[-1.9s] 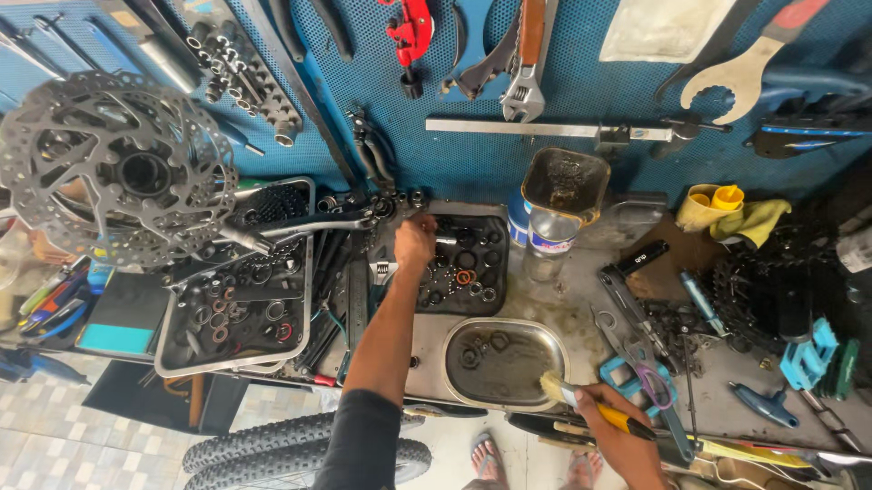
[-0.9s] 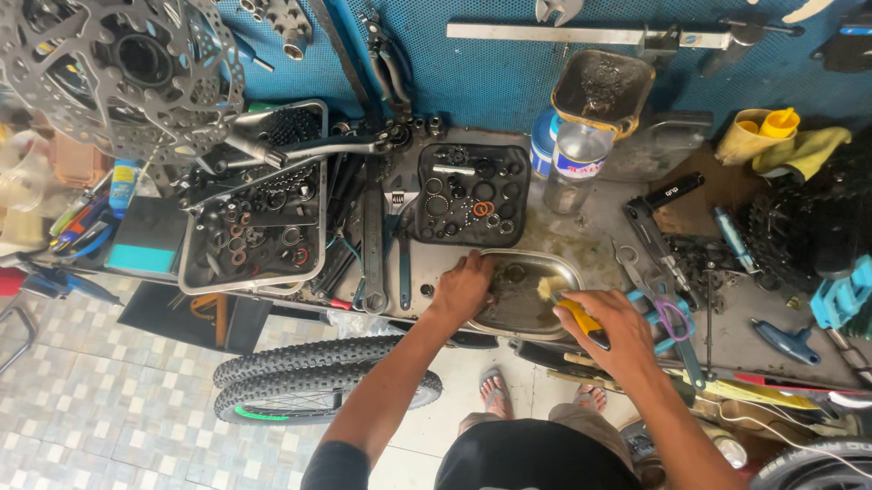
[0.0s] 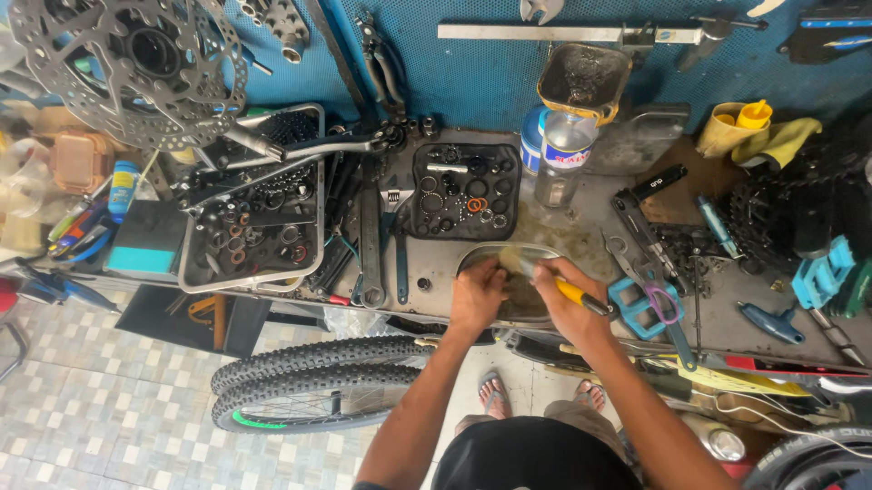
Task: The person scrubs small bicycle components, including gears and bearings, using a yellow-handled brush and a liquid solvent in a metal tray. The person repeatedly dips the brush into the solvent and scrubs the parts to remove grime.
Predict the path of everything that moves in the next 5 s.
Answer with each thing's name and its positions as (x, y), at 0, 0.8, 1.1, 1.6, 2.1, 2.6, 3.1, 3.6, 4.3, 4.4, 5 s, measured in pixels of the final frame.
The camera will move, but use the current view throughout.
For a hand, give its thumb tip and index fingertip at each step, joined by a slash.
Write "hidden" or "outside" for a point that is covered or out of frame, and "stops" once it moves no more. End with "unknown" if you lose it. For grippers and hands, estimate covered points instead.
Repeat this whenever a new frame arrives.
yellow-handled brush: (559, 284) (545, 305) (549, 302) (538, 307) (542, 312) (576, 301) (542, 296) (563, 291) (553, 297) (565, 298) (554, 281)
small black toothed gear: (500, 276) (492, 277) (495, 281) (499, 273) (500, 277) (502, 273) (491, 282) (496, 275) (492, 260) (500, 267) (503, 273)
right hand: (542, 274)/(543, 271) (533, 311)/(533, 293) (534, 314)/(531, 297) (525, 321)/(528, 304) (528, 316)/(535, 306) (559, 304)/(562, 293) (528, 297)/(526, 280) (543, 280)/(546, 278) (539, 298)/(540, 285) (543, 291)/(546, 275) (534, 281)/(536, 265)

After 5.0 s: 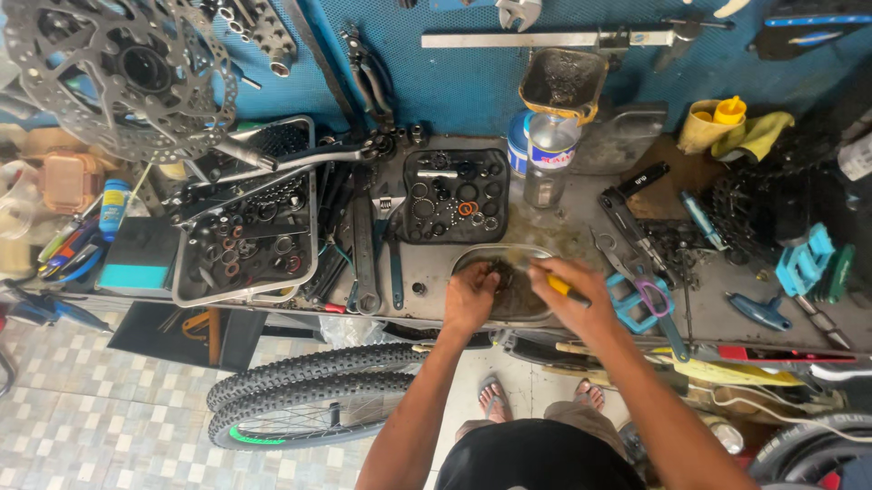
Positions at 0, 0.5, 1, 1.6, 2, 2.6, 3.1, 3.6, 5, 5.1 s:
yellow-handled brush: (549, 279) (545, 291) (569, 282) (555, 279) (560, 278) (564, 297) (581, 279) (549, 295) (563, 284) (566, 277)
left hand: (497, 276)/(496, 271) (503, 277)/(500, 272) (499, 274)/(495, 264) (502, 279)/(497, 269) (496, 276)/(492, 265) (493, 269)/(489, 258) (487, 275)/(490, 258) (484, 275)/(483, 259) (493, 275)/(492, 260) (497, 276)/(498, 263)
right hand: (530, 280)/(531, 264) (531, 288)/(532, 271) (553, 284)/(555, 271) (538, 273)/(538, 273) (543, 269)/(539, 277) (550, 289)/(552, 290) (570, 275)/(563, 275) (539, 296)/(536, 282) (549, 286)/(554, 277) (547, 273)/(547, 268)

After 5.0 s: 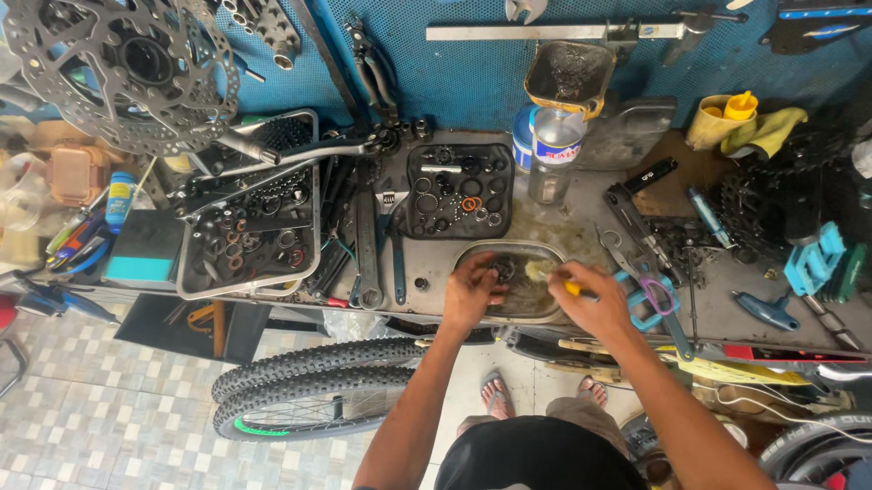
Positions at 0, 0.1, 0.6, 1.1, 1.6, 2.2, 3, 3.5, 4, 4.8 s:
right hand: (548, 284)/(554, 275) (547, 272)/(547, 267) (537, 272)/(539, 261) (544, 273)/(545, 260) (546, 294)/(549, 274) (543, 257)/(541, 261) (553, 287)/(558, 288) (541, 282)/(541, 270) (544, 288)/(540, 275) (553, 287)/(551, 270)

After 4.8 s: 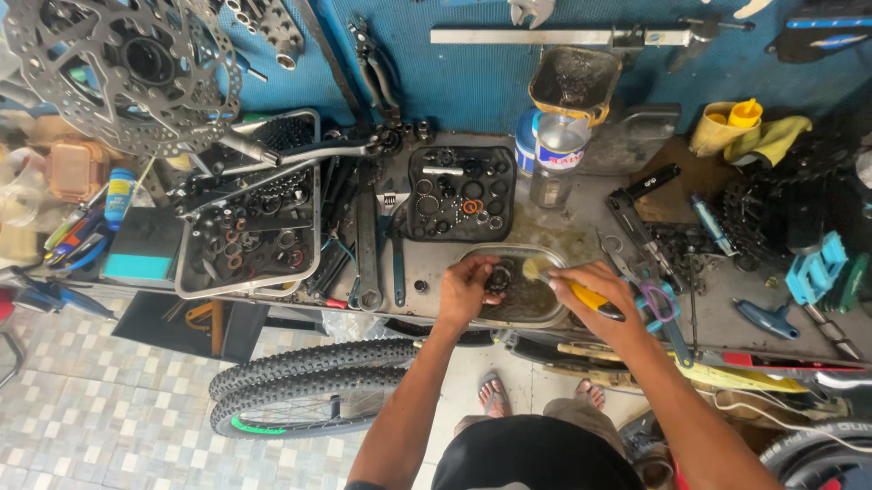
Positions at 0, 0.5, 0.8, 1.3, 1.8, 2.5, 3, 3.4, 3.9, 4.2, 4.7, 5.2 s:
yellow-handled brush: (572, 289) (564, 305) (559, 285) (550, 281) (563, 296) (562, 283) (576, 297) (585, 303) (582, 305) (582, 306) (582, 307) (582, 299)
small black toothed gear: (497, 279) (492, 273) (497, 274) (489, 273) (498, 265) (498, 265) (505, 258) (496, 266) (411, 122) (414, 126) (418, 124) (420, 155)
left hand: (487, 268)/(497, 263) (502, 282)/(493, 250) (501, 279)/(498, 264) (495, 276)/(490, 263) (494, 269)/(486, 259) (494, 272)/(489, 260) (501, 259)/(495, 243) (502, 267)/(509, 250) (413, 136)/(420, 129) (414, 141)/(421, 135) (422, 133)/(426, 123) (512, 281)/(511, 250)
right hand: (554, 290)/(552, 273) (549, 311)/(553, 298) (540, 282)/(538, 272) (534, 283)/(532, 270) (550, 297)/(555, 286) (546, 275)/(545, 267) (562, 291)/(563, 283) (572, 301)/(574, 289) (570, 303)/(570, 288) (570, 306)/(572, 292) (568, 304)/(571, 289) (569, 300)/(572, 283)

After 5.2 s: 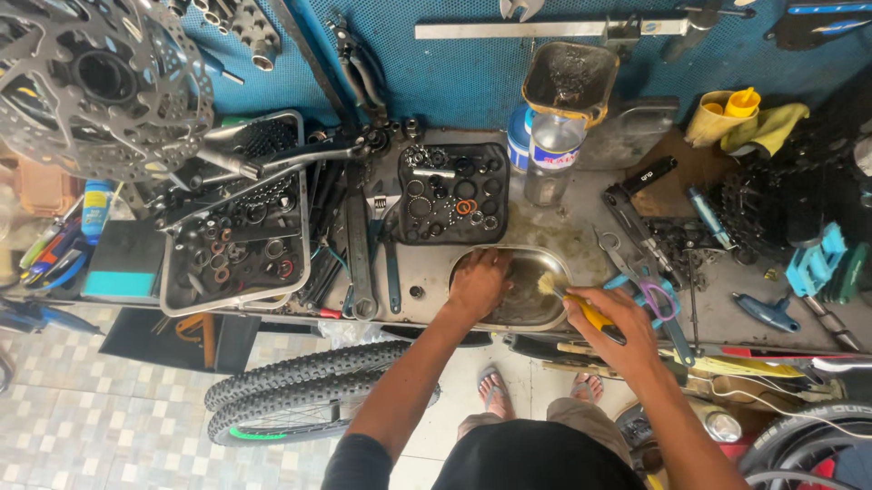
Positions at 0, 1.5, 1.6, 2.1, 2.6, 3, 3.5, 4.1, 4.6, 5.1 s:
yellow-handled brush: (582, 308) (565, 292) (558, 305) (562, 285) (560, 282) (563, 296) (555, 284) (568, 278) (573, 283) (548, 290)
small black bearing ring: hidden (483, 267) (484, 269) (495, 282) (495, 278) (487, 273) (491, 274) (497, 276) (487, 260) (491, 271)
left hand: (510, 286)/(508, 254) (491, 266)/(485, 269) (491, 271)/(488, 266) (495, 282)/(497, 273) (494, 281)/(495, 272) (494, 282)/(494, 279) (490, 283)/(494, 277) (498, 278)/(500, 274) (495, 275)/(489, 272) (494, 289)/(495, 269)
right hand: (569, 310)/(571, 291) (549, 292)/(547, 279) (546, 308)/(552, 289) (543, 273)/(543, 281) (549, 270)/(542, 282) (546, 298)/(549, 282) (530, 277)/(532, 280) (560, 262)/(553, 277) (554, 278)/(550, 275) (532, 281)/(533, 289)

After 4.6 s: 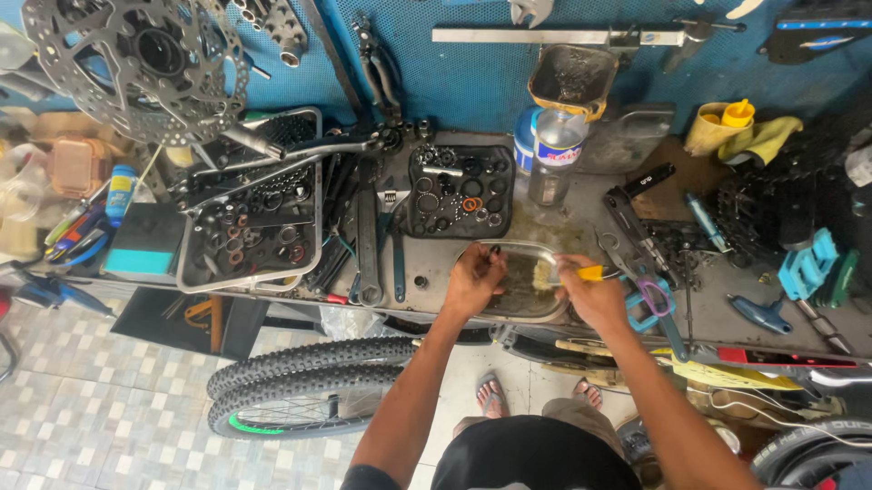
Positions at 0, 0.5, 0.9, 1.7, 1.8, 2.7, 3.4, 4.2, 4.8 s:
yellow-handled brush: (576, 275) (552, 279) (568, 272) (563, 274) (559, 279) (547, 290) (565, 280) (554, 290) (589, 303)
small black bearing ring: (495, 250) (498, 261) (501, 270) (500, 273) (497, 273) hidden (489, 265) (501, 257) (516, 227)
left hand: (502, 265)/(496, 262) (501, 280)/(502, 261) (502, 269)/(504, 265) (502, 276)/(497, 267) (501, 277)/(493, 275) (494, 280)/(502, 265) (491, 275)/(493, 266) (490, 267)/(495, 257) (513, 251)/(507, 239)
right hand: (558, 269)/(554, 268) (538, 269)/(538, 279) (549, 259)/(548, 273) (541, 272)/(542, 263) (543, 273)/(543, 262) (532, 286)/(532, 279) (552, 281)/(555, 276) (533, 272)/(530, 277) (573, 291)/(571, 289)

